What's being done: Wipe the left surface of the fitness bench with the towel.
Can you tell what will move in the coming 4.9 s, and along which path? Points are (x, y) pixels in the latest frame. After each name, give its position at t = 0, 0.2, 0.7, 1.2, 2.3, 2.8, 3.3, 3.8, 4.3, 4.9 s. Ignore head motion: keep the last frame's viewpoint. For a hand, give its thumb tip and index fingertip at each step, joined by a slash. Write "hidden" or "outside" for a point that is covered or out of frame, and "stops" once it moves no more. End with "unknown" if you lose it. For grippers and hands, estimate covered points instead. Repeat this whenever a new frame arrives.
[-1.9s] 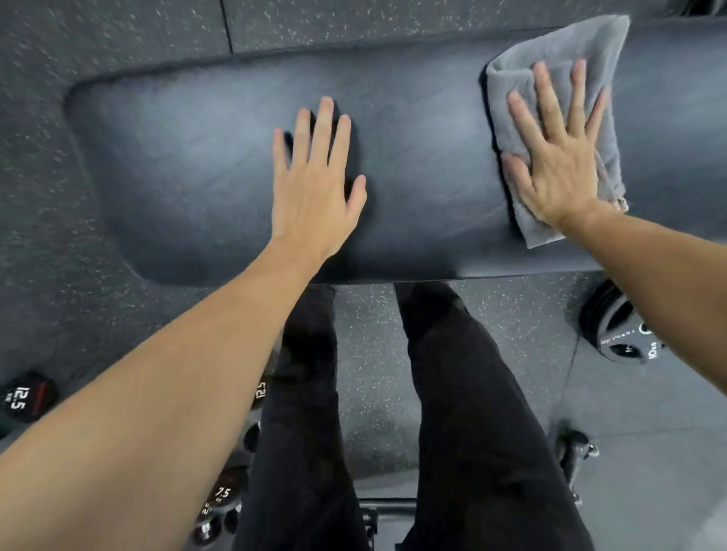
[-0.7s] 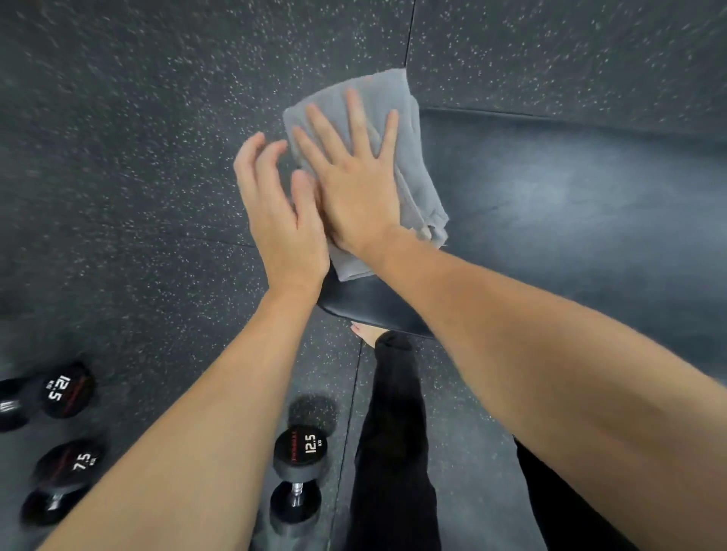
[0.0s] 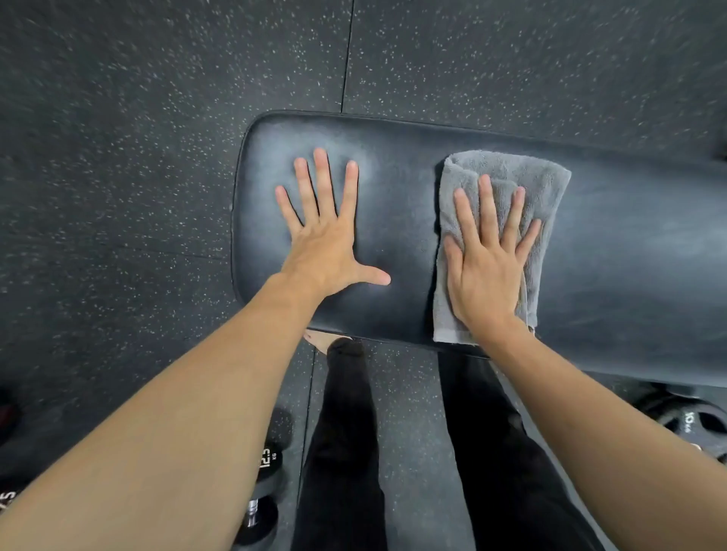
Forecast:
gray towel: (495, 241) (416, 194) (577, 196) (466, 294) (629, 210) (690, 273) (721, 347) outside outside outside
left hand: (393, 279)/(345, 163) (386, 273)/(342, 167) (393, 289)/(345, 161) (390, 289)/(346, 163) (551, 317)/(529, 179) (542, 315)/(539, 188) (633, 306)/(678, 217) (720, 338)/(714, 215) (712, 339)/(704, 217) outside
right hand: (453, 231)/(465, 191) (371, 188)/(374, 143) (546, 169)/(555, 130) (430, 304)/(430, 263) (602, 200)/(609, 157) (654, 262)/(674, 221) (687, 343)/(703, 306) outside outside outside

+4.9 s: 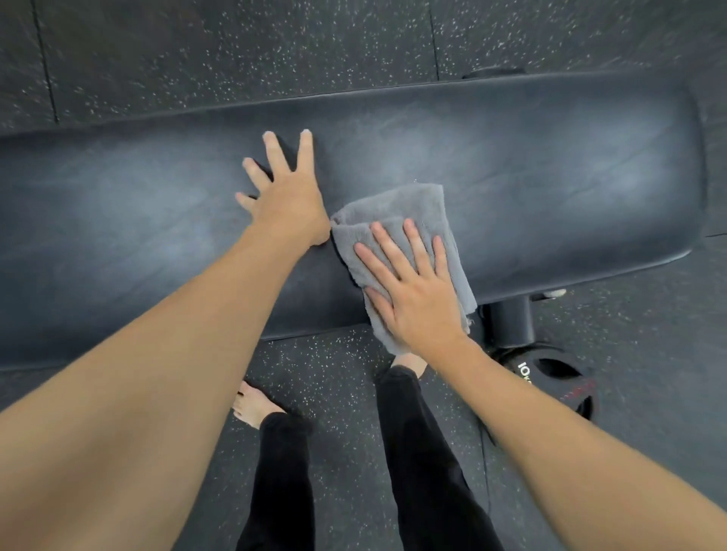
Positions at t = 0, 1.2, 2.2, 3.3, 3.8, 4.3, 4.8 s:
gray towel: (404, 264) (558, 113) (625, 127) (574, 220) (576, 120) (438, 129) (435, 131)
left hand: (307, 235)/(306, 132) (432, 243)/(371, 110) (532, 237)/(524, 97) (525, 238)/(525, 108) (412, 239)/(358, 108) (413, 236)/(349, 111) (408, 230)/(354, 106)
right hand: (370, 283)/(366, 241) (532, 77)/(533, 47) (595, 99)/(607, 65) (534, 209)/(549, 176) (548, 83)/(545, 63) (390, 81)/(395, 90) (395, 76)/(411, 101)

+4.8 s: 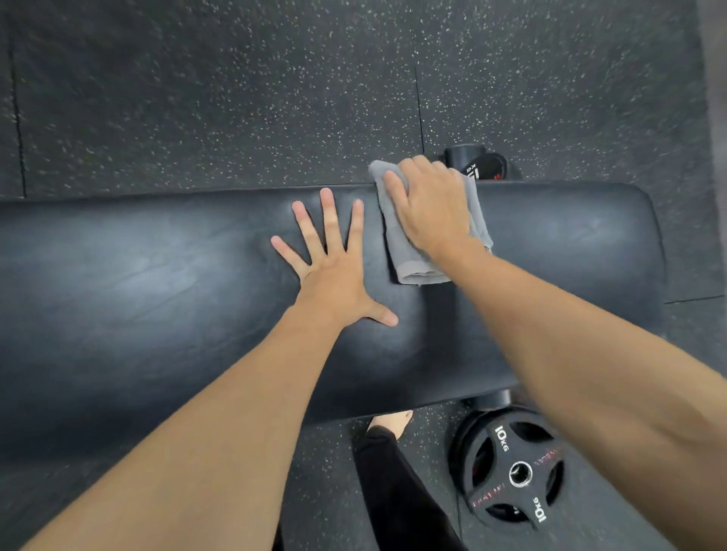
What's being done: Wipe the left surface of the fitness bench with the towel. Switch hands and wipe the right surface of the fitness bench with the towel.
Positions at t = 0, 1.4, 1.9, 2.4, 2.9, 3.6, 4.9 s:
gray towel: (431, 225) (248, 231) outside (61, 237) outside outside outside
left hand: (404, 326)/(355, 200) outside outside outside outside outside outside
right hand: (396, 173)/(409, 195) (200, 172)/(219, 200) outside outside/(63, 205) outside outside outside

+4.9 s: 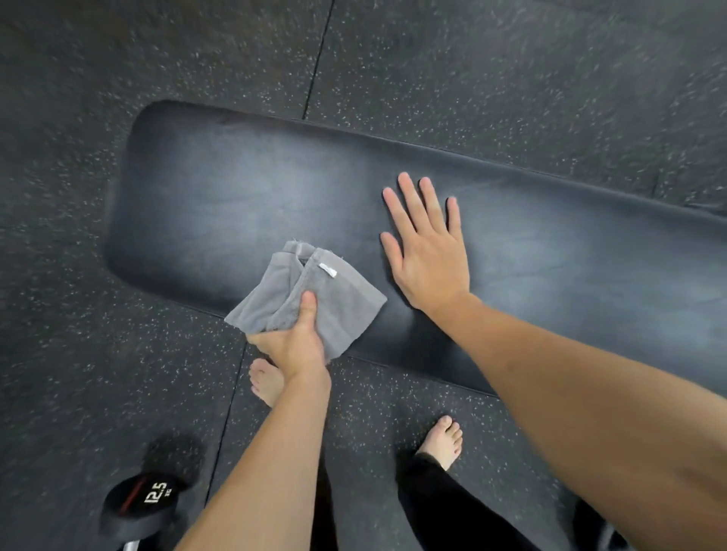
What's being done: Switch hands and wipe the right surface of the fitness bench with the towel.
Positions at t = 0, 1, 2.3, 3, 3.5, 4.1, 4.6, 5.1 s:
gray towel: (309, 298) (486, 352) outside outside outside outside outside outside
left hand: (309, 287)/(265, 316) (504, 351)/(454, 356) outside (668, 356)/(673, 304) outside outside outside outside
right hand: (388, 229)/(393, 189) (532, 280)/(535, 238) outside (722, 445)/(726, 416) outside outside outside outside

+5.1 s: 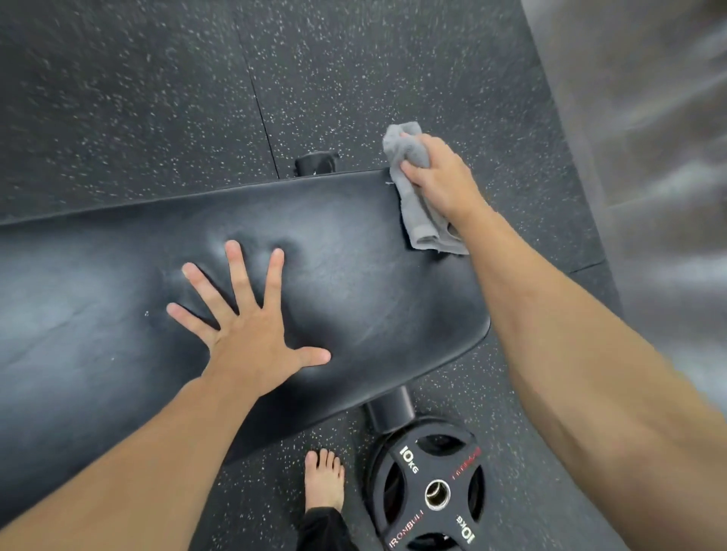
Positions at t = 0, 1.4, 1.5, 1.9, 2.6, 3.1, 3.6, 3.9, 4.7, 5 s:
gray towel: (423, 191) (60, 257) (74, 258) (299, 213) outside outside outside outside outside outside
left hand: (340, 360)/(275, 251) outside outside outside outside outside outside outside outside outside
right hand: (403, 168)/(392, 160) outside outside/(24, 221) (273, 159)/(302, 195) outside outside outside outside outside outside

